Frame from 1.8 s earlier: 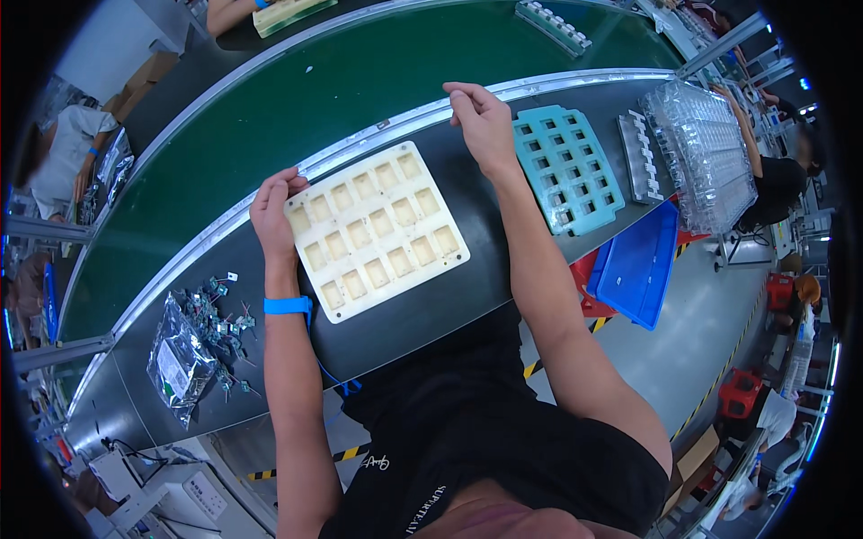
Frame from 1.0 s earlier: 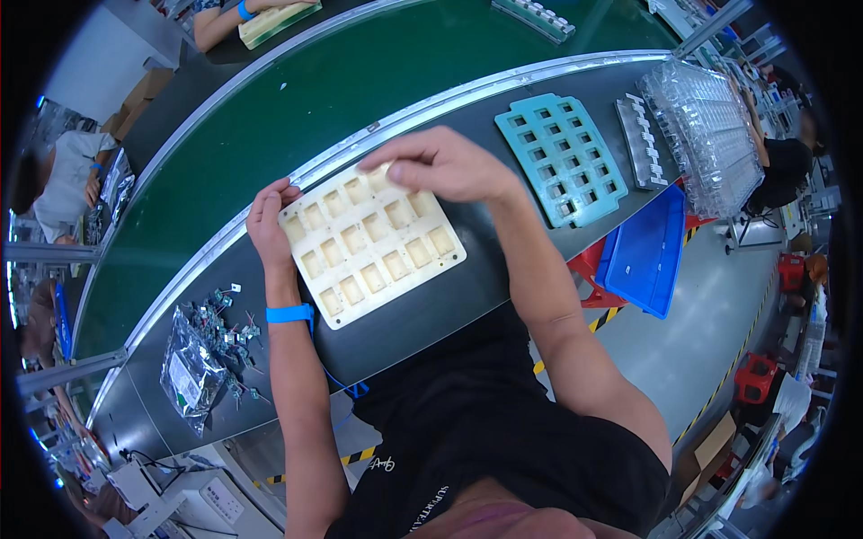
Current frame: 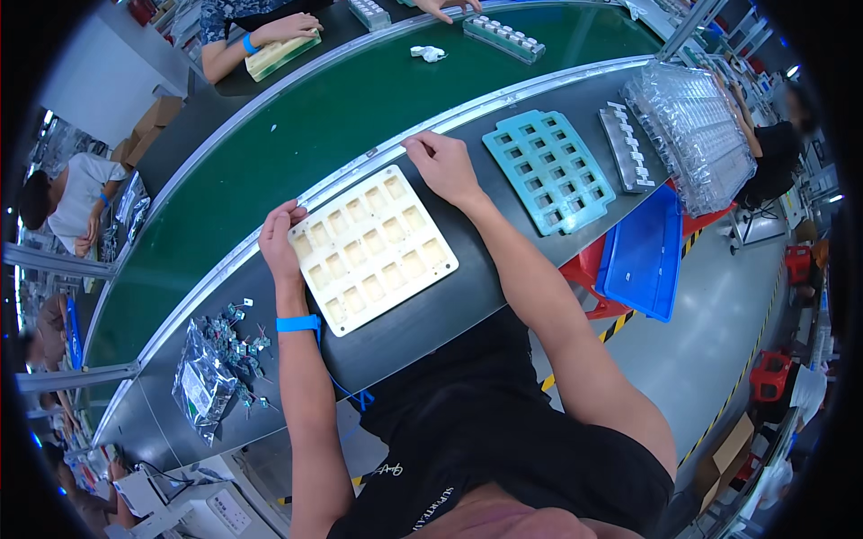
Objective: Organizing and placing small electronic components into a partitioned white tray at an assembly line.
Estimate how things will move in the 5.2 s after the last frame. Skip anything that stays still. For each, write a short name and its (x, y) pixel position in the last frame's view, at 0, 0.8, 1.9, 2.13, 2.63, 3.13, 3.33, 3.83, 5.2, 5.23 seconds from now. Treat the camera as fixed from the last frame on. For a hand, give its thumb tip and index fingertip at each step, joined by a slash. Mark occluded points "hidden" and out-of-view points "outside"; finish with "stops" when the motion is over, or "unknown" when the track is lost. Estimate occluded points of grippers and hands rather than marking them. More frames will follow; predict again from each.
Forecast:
left hand: (281, 213)/(293, 202) (284, 213)/(295, 203) (280, 214)/(291, 204) (278, 214)/(290, 203) (278, 214)/(290, 203) (279, 212)/(292, 202) (274, 217)/(286, 208) (286, 217)/(295, 207) (308, 187)/(319, 184) (308, 188)/(319, 184)
right hand: (409, 142)/(406, 139) (407, 151)/(408, 149) (406, 152)/(403, 156) stops

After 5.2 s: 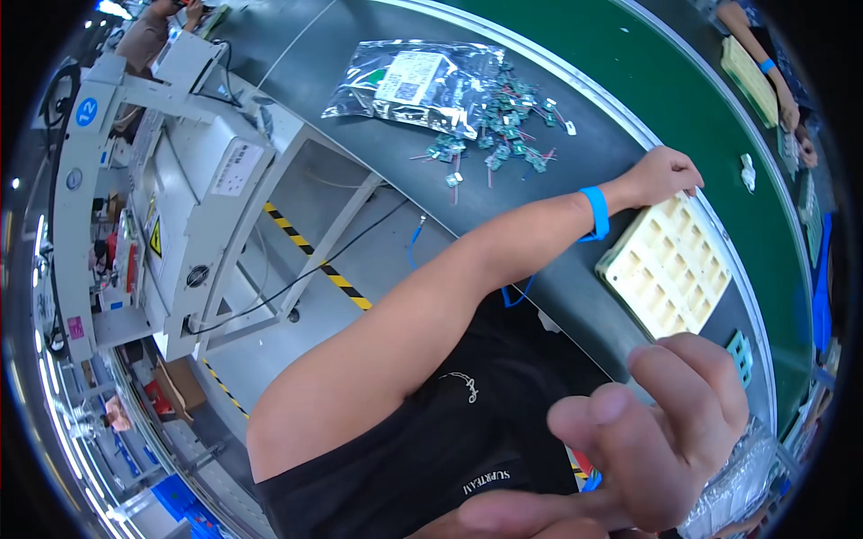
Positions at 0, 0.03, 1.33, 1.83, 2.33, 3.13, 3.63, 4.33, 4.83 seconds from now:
left hand: (701, 184)/(702, 192) (700, 184)/(701, 192) (674, 164)/(681, 172) (656, 153)/(661, 161) (663, 159)/(669, 166) (690, 186)/(692, 194) (685, 194)/(690, 201) (684, 200)/(691, 205) (685, 193)/(690, 199)
right hand: (456, 497)/(548, 457) (464, 494)/(545, 457) (648, 287)/(672, 261) (732, 285)/(733, 276) (726, 266)/(720, 248) (739, 269)/(730, 253) (737, 283)/(726, 268) (731, 297)/(724, 284) (730, 276)/(726, 264)

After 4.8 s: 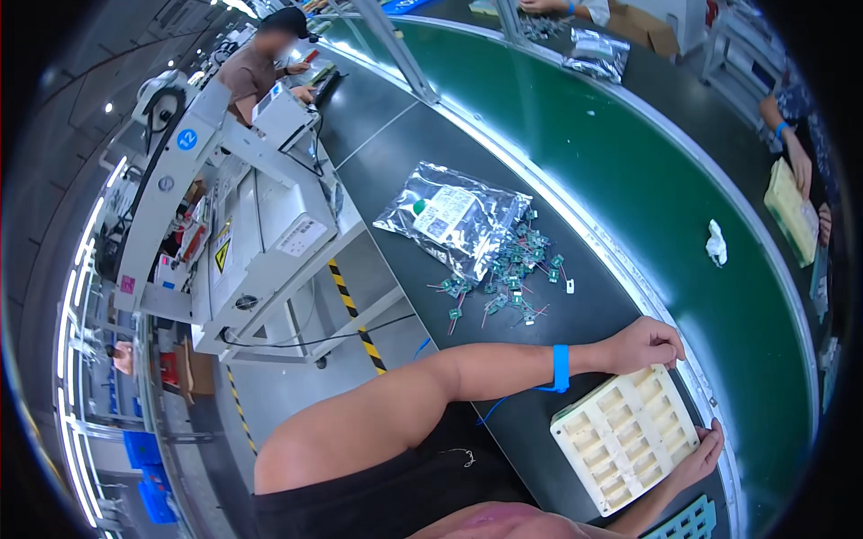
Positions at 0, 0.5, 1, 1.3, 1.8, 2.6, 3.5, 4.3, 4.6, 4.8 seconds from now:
left hand: (673, 354)/(678, 360) (680, 334)/(683, 341) (667, 323)/(674, 329) (672, 333)/(678, 340) (666, 329)/(673, 335) (657, 298)/(666, 305) (658, 297)/(667, 304) (657, 297)/(666, 303) (660, 303)/(674, 304) (613, 484)/(662, 482)
right hand: (715, 433)/(715, 420) (724, 416)/(723, 402) (717, 413)/(715, 401) (715, 424)/(713, 412) (712, 419)/(709, 408) stops

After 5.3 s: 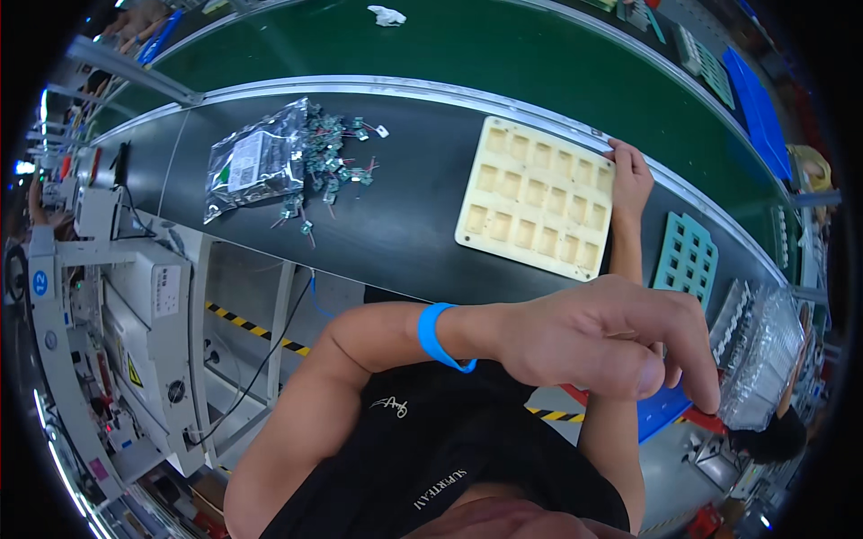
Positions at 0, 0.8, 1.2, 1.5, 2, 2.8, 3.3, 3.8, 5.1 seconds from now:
gray fixture loaded with white parts: (781, 236) (781, 236) (781, 236) (781, 236) (781, 236) (781, 236) (781, 236) (781, 236) (770, 208)
left hand: (652, 388)/(698, 405) (634, 363)/(696, 392) (552, 398)/(647, 412) (576, 368)/(668, 356) (674, 462)/(731, 438) (467, 148)/(511, 106) (425, 130)/(430, 112) (431, 138)/(433, 114) (422, 158)/(431, 142)

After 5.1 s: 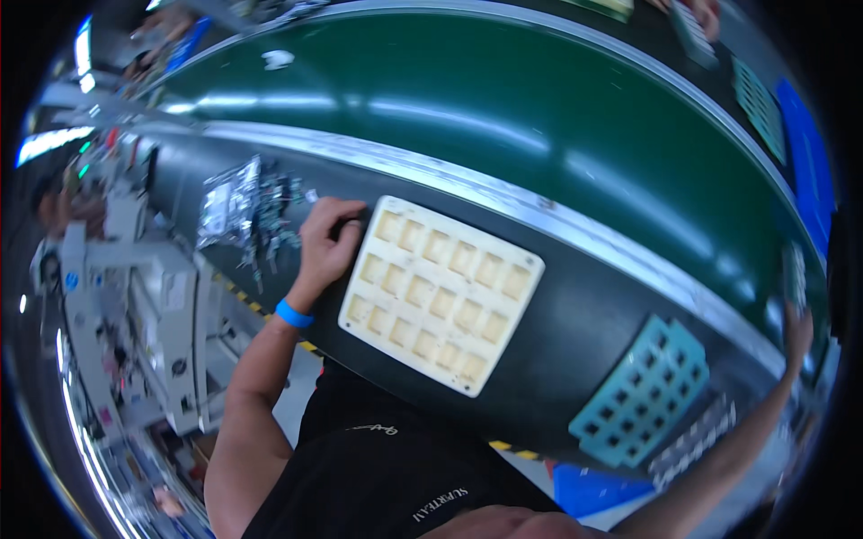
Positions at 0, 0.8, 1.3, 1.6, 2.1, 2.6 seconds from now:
gray fixture loaded with white parts: (794, 280) (538, 377) (547, 378) stops
narrow teal strip: hidden (568, 386) (573, 374) (568, 377) (587, 391) (516, 342)
left hand: (339, 225)/(347, 209) (373, 182)/(384, 163) (372, 185)/(382, 168) stops
right hand: (777, 308)/(782, 297) (551, 383)/(578, 376) (563, 386)/(563, 369) (566, 382)/(567, 366) (590, 394)/(587, 381) (518, 376)/(533, 384)

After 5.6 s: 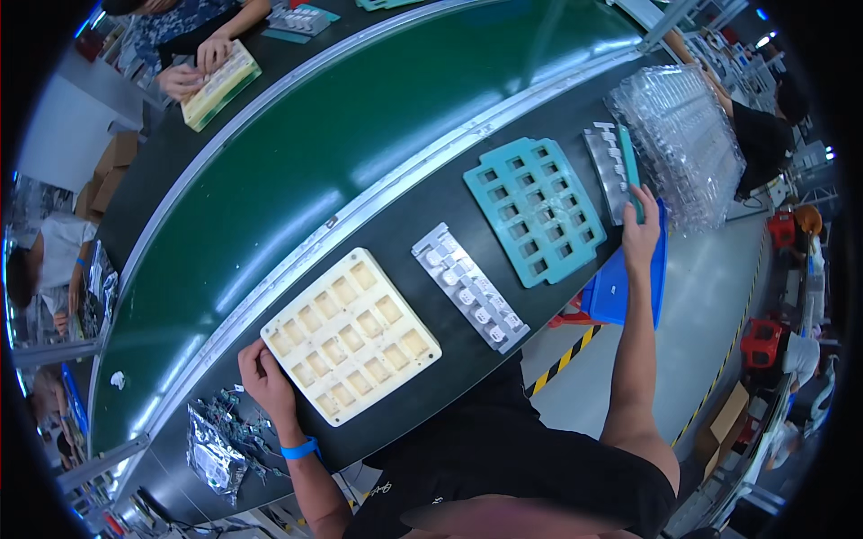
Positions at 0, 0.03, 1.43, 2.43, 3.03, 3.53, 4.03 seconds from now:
empty notched metal fixture: (610, 171) (608, 170) outside outside outside hidden hidden
narrow teal strip: (631, 171) (629, 170) outside hidden hidden hidden hidden
blue plastic bin: outside outside outside outside outside (498, 26) (498, 26)
left hand: (262, 351)/(264, 341) (262, 350)/(264, 341) (282, 370)/(267, 370) (283, 370)/(268, 367) (279, 360)/(271, 350) (263, 341)/(263, 331) (261, 338)/(259, 325)
right hand: (629, 201)/(634, 185) (627, 201)/(632, 186) outside outside (482, 10)/outside (528, 132)/(527, 103) (499, 252)/(503, 228)

